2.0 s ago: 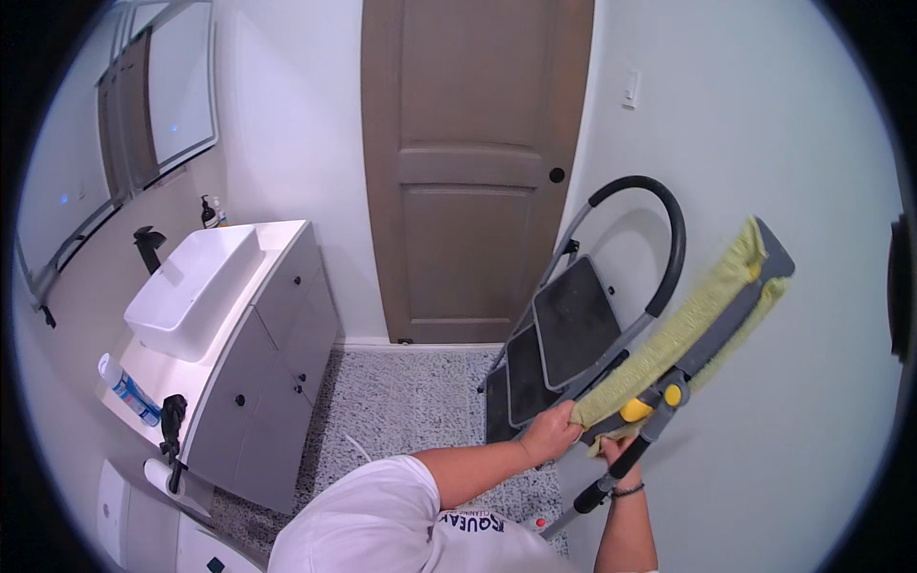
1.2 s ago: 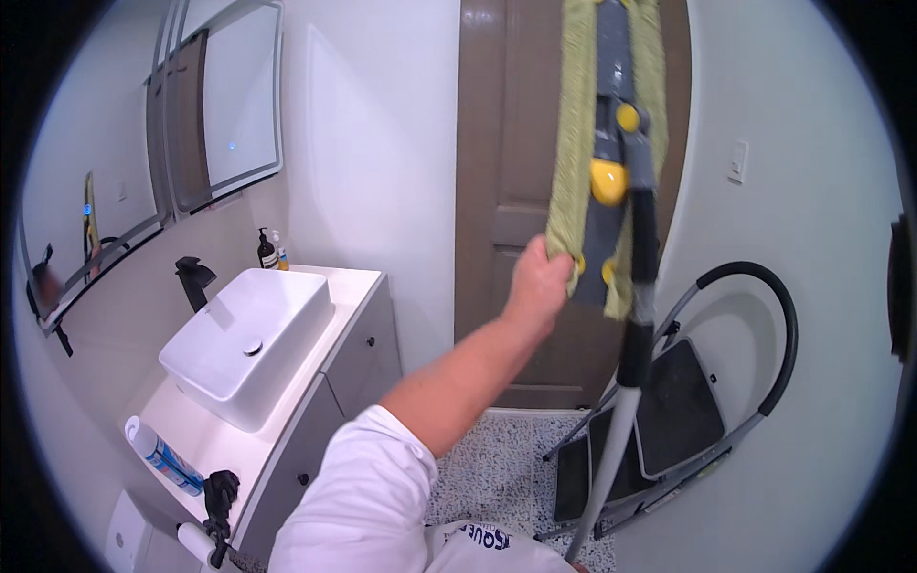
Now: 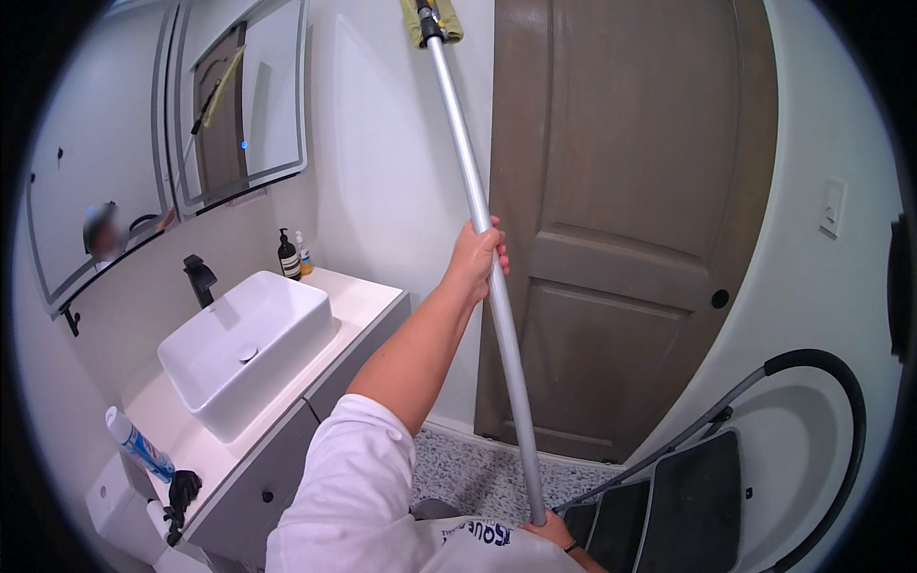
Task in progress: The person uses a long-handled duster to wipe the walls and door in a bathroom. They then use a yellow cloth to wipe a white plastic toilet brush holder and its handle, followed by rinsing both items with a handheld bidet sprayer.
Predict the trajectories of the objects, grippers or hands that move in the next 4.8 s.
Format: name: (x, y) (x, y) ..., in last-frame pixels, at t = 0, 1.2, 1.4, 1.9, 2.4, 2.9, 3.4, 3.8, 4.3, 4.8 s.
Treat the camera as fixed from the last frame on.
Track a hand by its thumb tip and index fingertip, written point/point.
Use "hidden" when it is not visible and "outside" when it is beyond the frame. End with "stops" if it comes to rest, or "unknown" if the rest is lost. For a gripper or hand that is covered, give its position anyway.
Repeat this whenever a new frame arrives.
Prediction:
long-handled flat mop with yellow-green pad: (489, 255) (383, 184) (376, 184) (379, 183) (422, 181) (484, 187) (451, 192) (482, 183) (518, 182) (472, 192)
left hand: (503, 235)/(496, 220) (376, 152)/(355, 128) (368, 150)/(348, 126) (372, 155)/(350, 133) (419, 155)/(393, 132) (489, 187)/(466, 146) (461, 205)/(439, 163) (488, 191)/(465, 155) (521, 181)/(495, 136) (478, 191)/(453, 147)
right hand: (520, 525)/(533, 522) (415, 305)/(423, 311) (409, 298)/(416, 305) (420, 306)/(427, 312) (460, 349)/(465, 351) (463, 414)/(465, 411) (432, 423)/(434, 423) (472, 414)/(476, 417) (501, 430)/(505, 428) (455, 436)/(458, 436)

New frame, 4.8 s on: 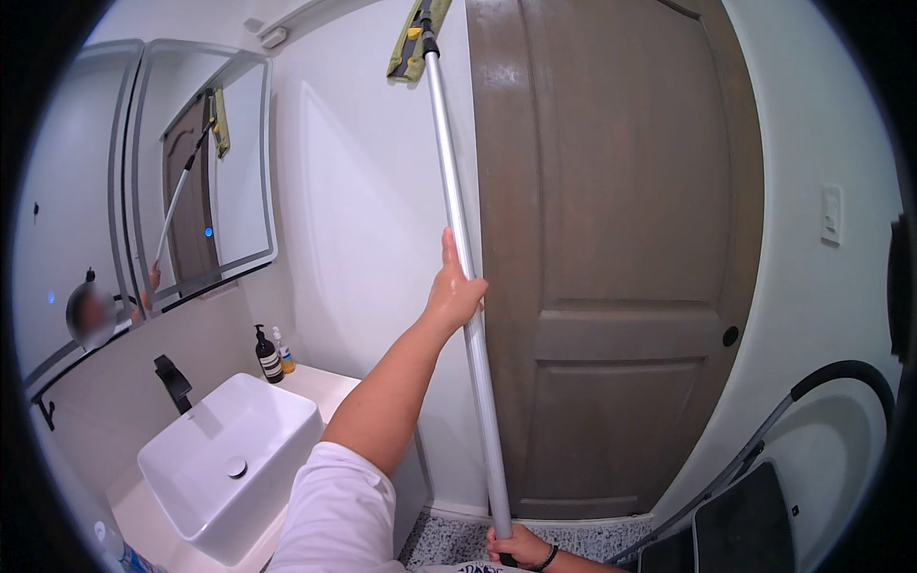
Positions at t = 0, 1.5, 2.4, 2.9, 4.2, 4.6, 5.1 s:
long-handled flat mop with yellow-green pad: (468, 286) (465, 163) (517, 186) (467, 196) (482, 210) (499, 216) (489, 267)
left hand: (477, 285)/(440, 234) (481, 167)/(456, 149) (531, 204)/(499, 176) (479, 202)/(448, 178) (492, 216)/(455, 186) (499, 195)/(460, 168) (507, 288)/(475, 248)
right hand: (484, 546)/(487, 545) (565, 371)/(572, 361) (572, 406)/(577, 398) (538, 403)/(541, 396) (532, 456)/(536, 447) (557, 439)/(560, 430) (547, 511)/(550, 502)

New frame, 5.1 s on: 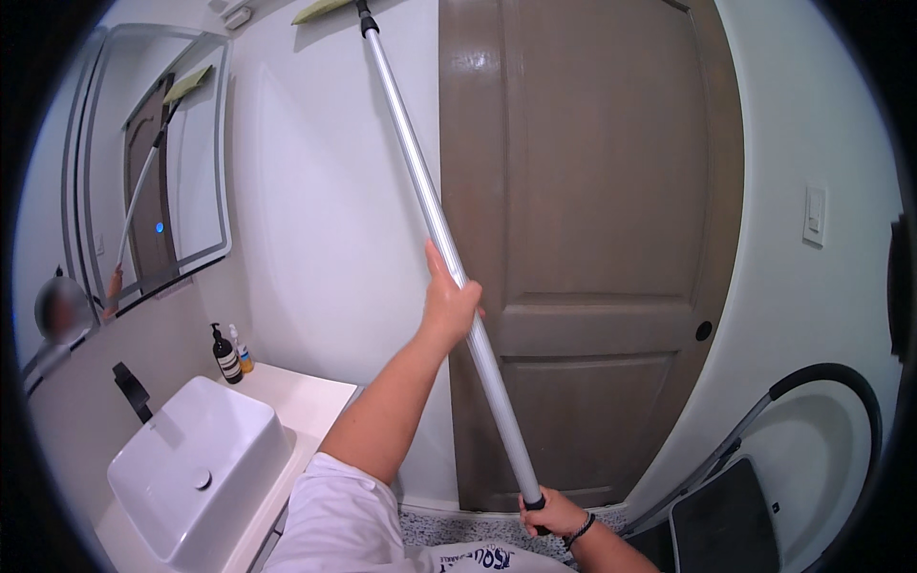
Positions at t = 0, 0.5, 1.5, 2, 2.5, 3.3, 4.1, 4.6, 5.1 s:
long-handled flat mop with yellow-green pad: (450, 261) (453, 288) (388, 235) (381, 219) (347, 226) (500, 250) (505, 358) (368, 316) (356, 305)
left hand: (469, 285)/(433, 240) (510, 395)/(510, 380) (411, 252)/(391, 235) (376, 198)/(369, 197) (337, 186)/(317, 182) (517, 258)/(482, 216) (548, 435)/(510, 400) (369, 300)/(340, 280) (348, 284)/(325, 274)
right hand: (520, 517)/(522, 508) outside/(545, 569) (505, 464)/(519, 447) (517, 405)/(529, 379) (473, 400)/(474, 380) (531, 535)/(541, 523) outside (509, 509)/(514, 495) (489, 460)/(492, 450)

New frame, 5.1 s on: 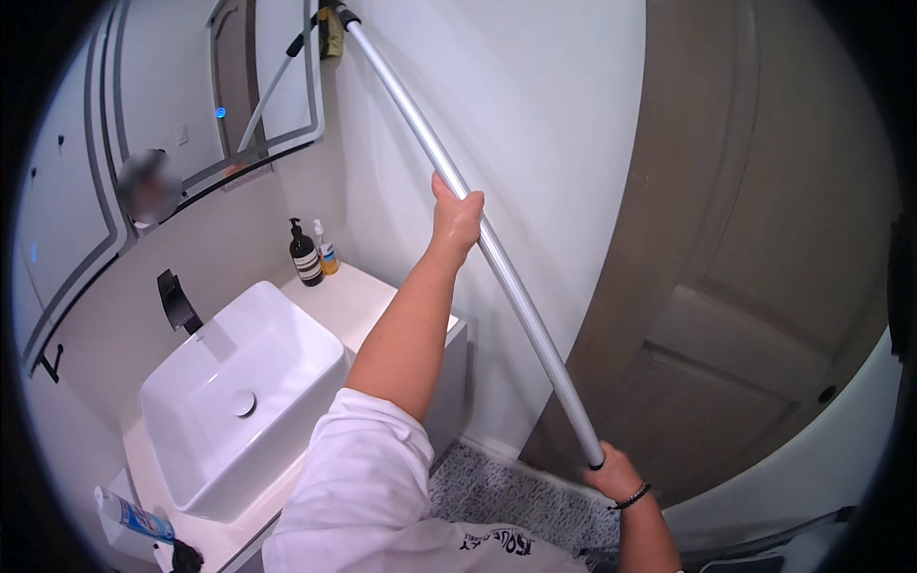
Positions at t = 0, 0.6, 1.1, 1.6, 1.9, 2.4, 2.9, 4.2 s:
long-handled flat mop with yellow-green pad: (483, 232) (444, 342) (444, 354) (672, 310) (717, 352) (551, 455) (531, 513) (511, 506)
left hand: (477, 200)/(444, 178) (484, 384)/(452, 359) (470, 373)/(455, 363) (711, 334)/(687, 300) (748, 381)/(731, 339) (587, 554)/(585, 540) (561, 572)/outside outside
right hand: (585, 472)/(592, 458) (582, 572)/(588, 564) outside outside outside outside unknown

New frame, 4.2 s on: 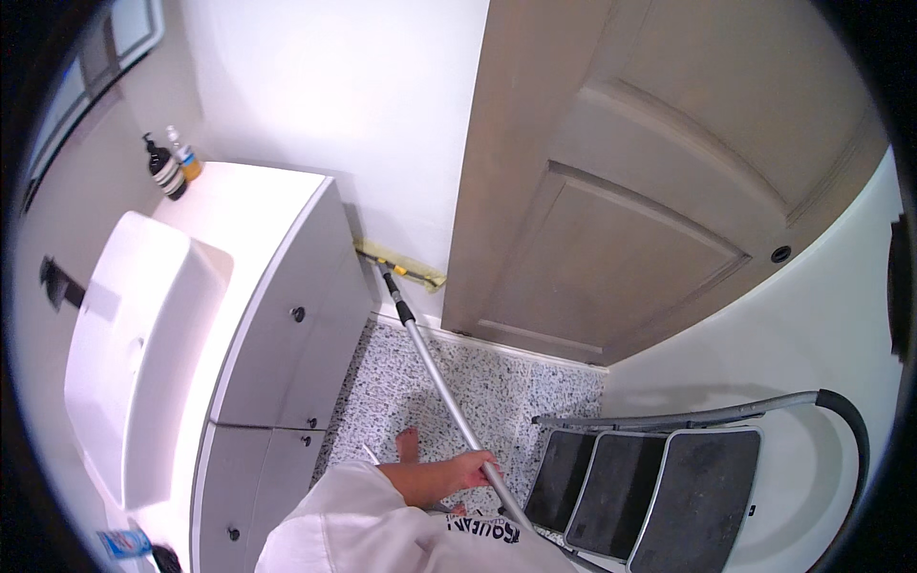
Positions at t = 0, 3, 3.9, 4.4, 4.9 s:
long-handled flat mop with yellow-green pad: (438, 384) (602, 257) (517, 232) (495, 254) (502, 267)
left hand: (494, 458)/(494, 461) (516, 199)/(534, 215) (447, 213)/(456, 223) (431, 238)/(436, 247) (467, 252)/(471, 261)

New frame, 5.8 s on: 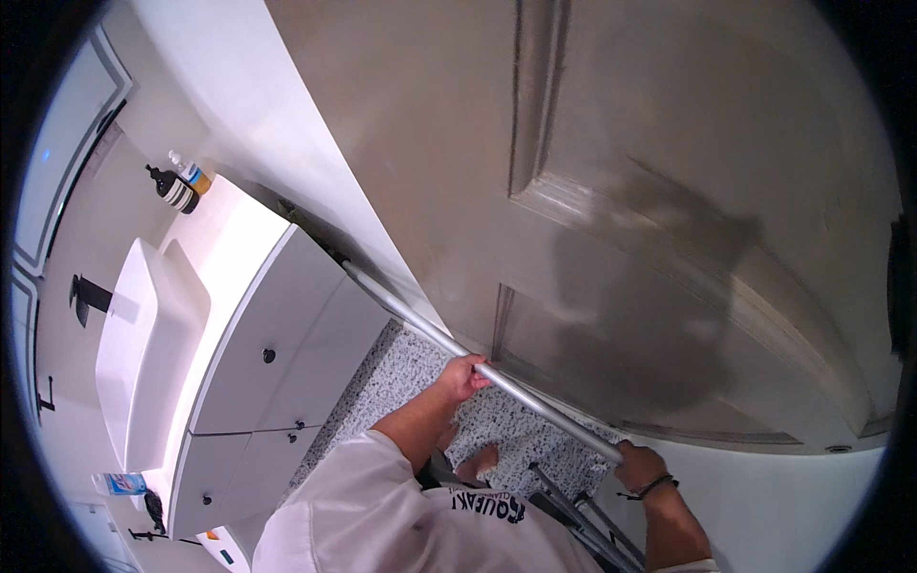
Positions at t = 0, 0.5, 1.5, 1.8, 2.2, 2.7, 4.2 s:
long-handled flat mop with yellow-green pad: (458, 354) (436, 343) (436, 339) (448, 354) (462, 358) (479, 390) (496, 448)
left hand: (480, 355)/(485, 358) (447, 336)/(451, 339) (449, 333)/(453, 335) (449, 336)/(433, 338) (462, 349)/(439, 344) (519, 404)/(509, 401) (517, 418)/(539, 446)
right hand: (619, 468)/(619, 453) (571, 449)/(574, 430) (566, 445)/(572, 422) (554, 444)/(561, 421) (550, 428)/(545, 411) (607, 504)/(609, 486) unknown

